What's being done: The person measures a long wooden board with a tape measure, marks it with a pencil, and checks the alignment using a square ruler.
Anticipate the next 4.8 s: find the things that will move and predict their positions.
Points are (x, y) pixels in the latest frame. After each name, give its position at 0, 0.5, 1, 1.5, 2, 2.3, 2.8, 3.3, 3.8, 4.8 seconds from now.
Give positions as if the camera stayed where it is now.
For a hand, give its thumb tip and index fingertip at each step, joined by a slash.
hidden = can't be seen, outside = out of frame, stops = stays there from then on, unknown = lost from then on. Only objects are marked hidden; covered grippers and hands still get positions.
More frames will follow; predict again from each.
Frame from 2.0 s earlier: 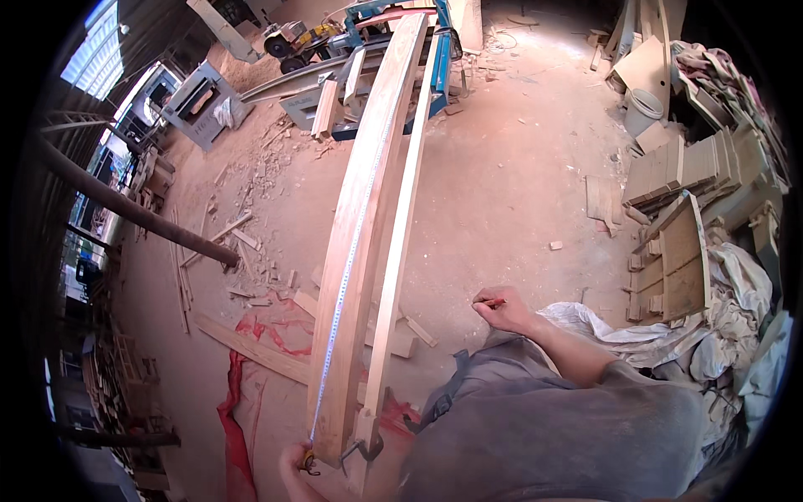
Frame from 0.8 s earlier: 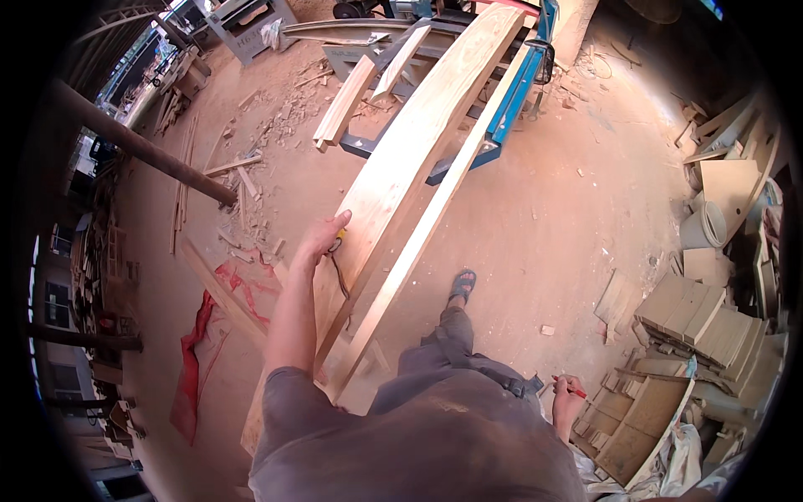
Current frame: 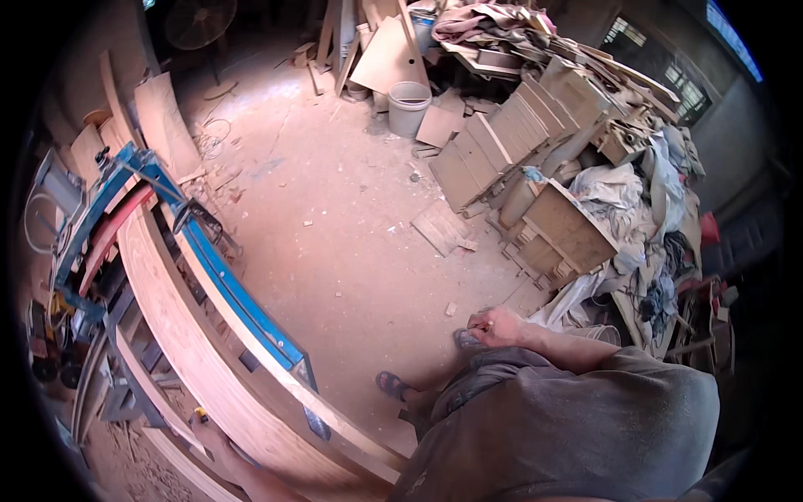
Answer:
red carpenter pencil: (478, 328) (490, 322) (508, 317) (575, 228) (620, 135) (623, 125) (614, 121) (491, 325) outside outside
metal square ruler: hidden hidden hidden (617, 95) (617, 95) (615, 98) (590, 181) (470, 387) outside outside
left hand: (210, 413)/(198, 411) (225, 364)/(205, 364) (368, 327)/(349, 314) (390, 304)/(381, 292) (448, 252)/(437, 247) (492, 250)/(485, 244) (501, 255)/(493, 249) (515, 411)/(505, 423) outside (596, 498)/(597, 501)
right hand: (474, 334)/(474, 332) (483, 329)/(480, 324) (502, 318)/(501, 319) (572, 222)/(569, 222) (621, 134)/(622, 128) (626, 126)/(627, 123) (613, 114)/(612, 111) (487, 329)/(492, 331) outside outside

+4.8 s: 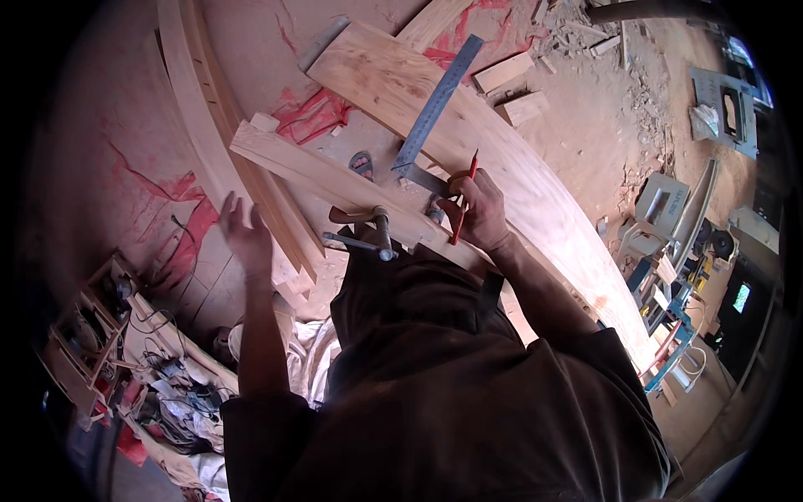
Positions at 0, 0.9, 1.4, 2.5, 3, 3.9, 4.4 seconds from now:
red carpenter pencil: (464, 197) (467, 185) (468, 179) (442, 81) (443, 70) (395, 129) (462, 43)
metal square ruler: (432, 110) (444, 99) (444, 96) (434, 116) (434, 117) (456, 89) (447, 107)
left hand: (255, 207)/(244, 195) (431, 191)/(444, 165) (434, 185)/(446, 169) (431, 186)/(445, 168) (431, 184)/(446, 167) (429, 192)/(442, 169) (431, 191)/(448, 169)
right hand: (447, 202)/(458, 192) (448, 183)/(451, 170) (444, 182)/(452, 169) (416, 105)/(422, 95) (420, 94)/(427, 88) (391, 134)/(393, 124) (446, 60)/(446, 55)

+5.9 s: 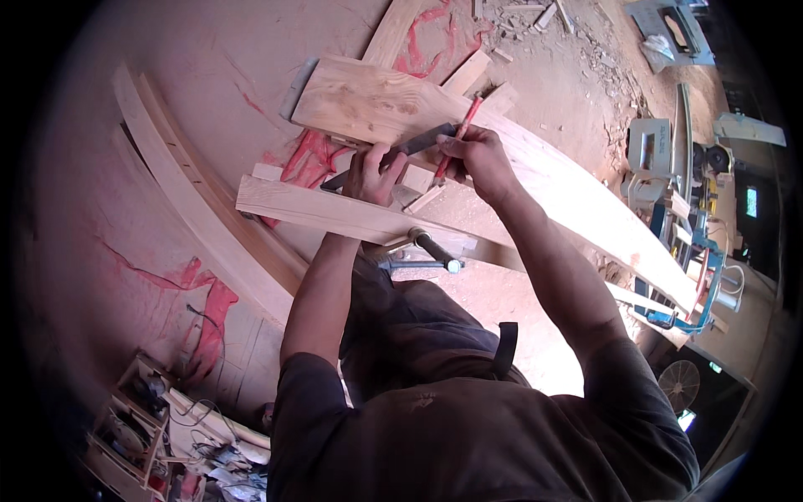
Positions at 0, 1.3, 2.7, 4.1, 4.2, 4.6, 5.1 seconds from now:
red carpenter pencil: (458, 138) (504, 166) (456, 116) (446, 128) (435, 134) (491, 194) (435, 161)
metal square ruler: (408, 147) (340, 121) (342, 122) outside outside (356, 22) outside
left hand: (389, 172)/(401, 156) (284, 119)/(304, 102) (282, 114)/(305, 99) outside outside (368, 62)/(351, 36) (375, 50)/(347, 20)
right hand: (442, 142)/(438, 140) (481, 153)/(480, 165) (422, 110)/(420, 116) (409, 125)/(415, 113) (390, 134)/(400, 122) (478, 192)/(497, 179) (425, 177)/(427, 147)

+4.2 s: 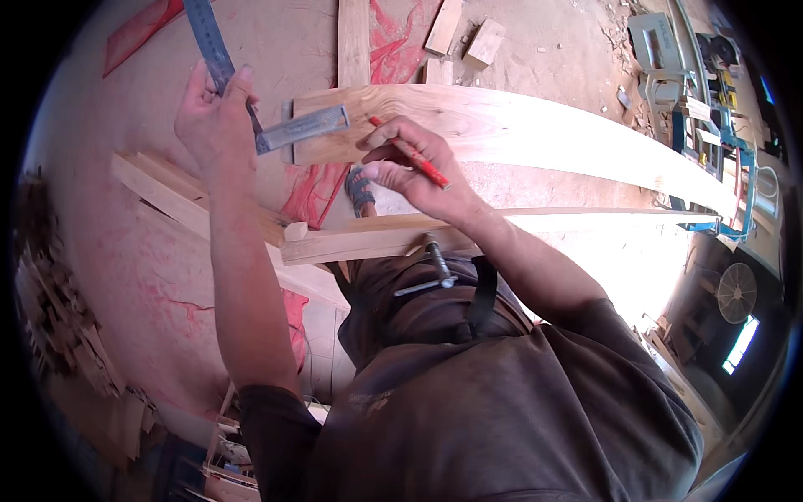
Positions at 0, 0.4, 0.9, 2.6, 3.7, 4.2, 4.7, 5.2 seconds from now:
red carpenter pencil: (409, 152) (477, 185) (417, 177) (499, 139) (375, 80) (368, 175) (565, 94) (723, 293)
metal square ruler: (230, 85) (295, 87) (290, 68) (381, 109) (387, 119) (385, 96) (357, 232) (221, 339)
left hand: (246, 70)/(238, 66) (324, 116)/(298, 96) (321, 118)/(284, 96) (418, 159)/(431, 154) (423, 161)/(438, 159) (396, 173)/(412, 162) (388, 279)/(395, 277) (241, 345)/(249, 340)
right hand: (371, 170)/(375, 153) (464, 188)/(476, 174) (414, 193)/(404, 173) (478, 141)/(471, 140) (369, 95)/(372, 93) (375, 180)/(369, 177) (553, 91)/(550, 93) (716, 278)/(728, 272)

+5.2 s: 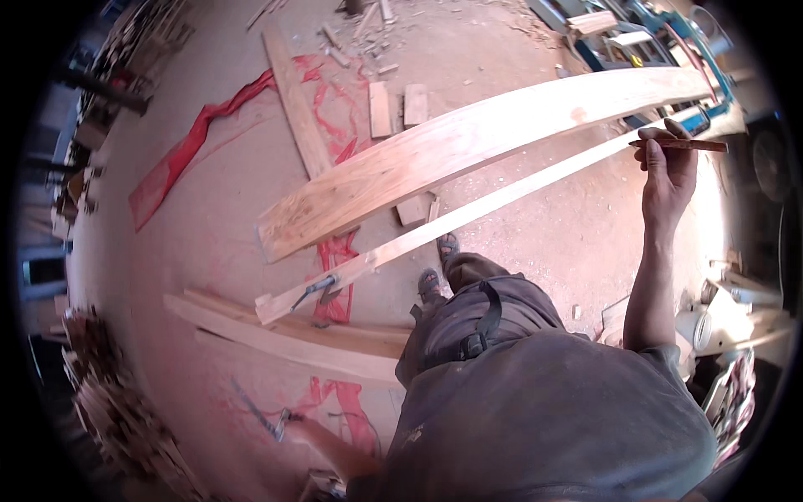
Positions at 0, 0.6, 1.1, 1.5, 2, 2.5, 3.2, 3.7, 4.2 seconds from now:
metal square ruler: (260, 413) (175, 167) (560, 80) (668, 189) (689, 293) (699, 385) hidden hidden hidden
left hand: (278, 417)/(285, 414) (246, 225)/(258, 223) (532, 129)/(537, 133) (643, 205)/(642, 215) (689, 259)/(685, 259) (715, 274)/(712, 272) (700, 316)/(699, 316) (694, 251)/(688, 244) (615, 138)/(587, 133)

